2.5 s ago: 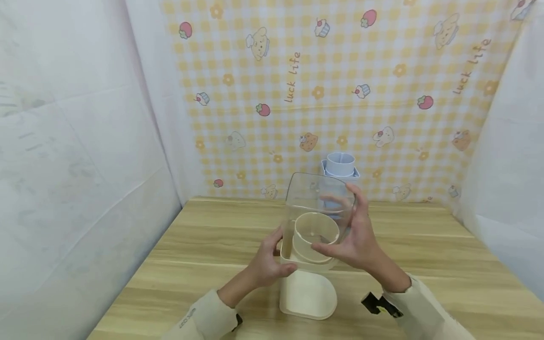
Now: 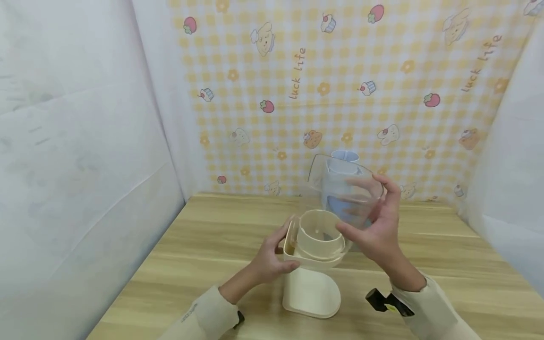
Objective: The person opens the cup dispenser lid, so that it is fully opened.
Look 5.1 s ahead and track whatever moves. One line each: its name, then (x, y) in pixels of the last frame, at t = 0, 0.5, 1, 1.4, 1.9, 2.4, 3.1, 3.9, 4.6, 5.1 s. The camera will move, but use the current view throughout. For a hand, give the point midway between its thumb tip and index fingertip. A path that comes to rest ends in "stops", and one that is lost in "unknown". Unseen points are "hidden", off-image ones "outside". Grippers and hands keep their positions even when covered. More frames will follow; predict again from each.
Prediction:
cream cup dispenser body: (312, 263) (309, 256) (304, 252) (299, 248) (295, 243) (295, 239) (296, 236) (296, 225) (297, 214) (296, 204)
clear plastic dispenser lid: (340, 198) (369, 197) (383, 215) (378, 231) (365, 254) (336, 265) (318, 282) (313, 282) (308, 266) (306, 257)
left hand: (294, 238) (289, 232) (285, 226) (278, 221) (271, 213) (271, 210) (284, 213) (286, 206) (287, 196) (286, 187)
right hand: (353, 199) (393, 201) (411, 219) (406, 234) (387, 254) (354, 263) (328, 277) (323, 282) (317, 262) (314, 253)

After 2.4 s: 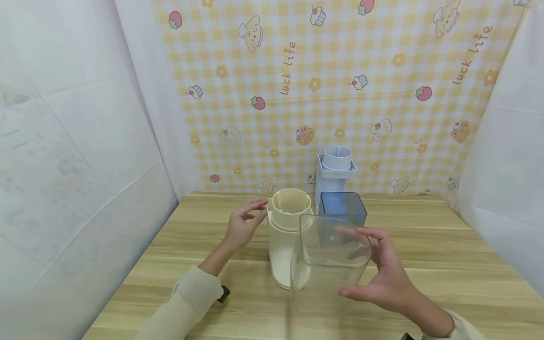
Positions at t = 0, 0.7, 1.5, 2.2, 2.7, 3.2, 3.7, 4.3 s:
cream cup dispenser body: (288, 238) (289, 235) (289, 224) (289, 213) (288, 202) (287, 195) (287, 189) (288, 185)
clear plastic dispenser lid: (328, 264) (311, 281) (306, 281) (301, 265) (299, 255) (299, 248) (298, 241) (297, 231)
left hand: (263, 209) (276, 211) (278, 205) (279, 194) (278, 185) (277, 178) (277, 171) (277, 168)
right hand: (346, 262) (321, 276) (317, 281) (310, 261) (307, 252) (307, 246) (307, 236) (305, 226)

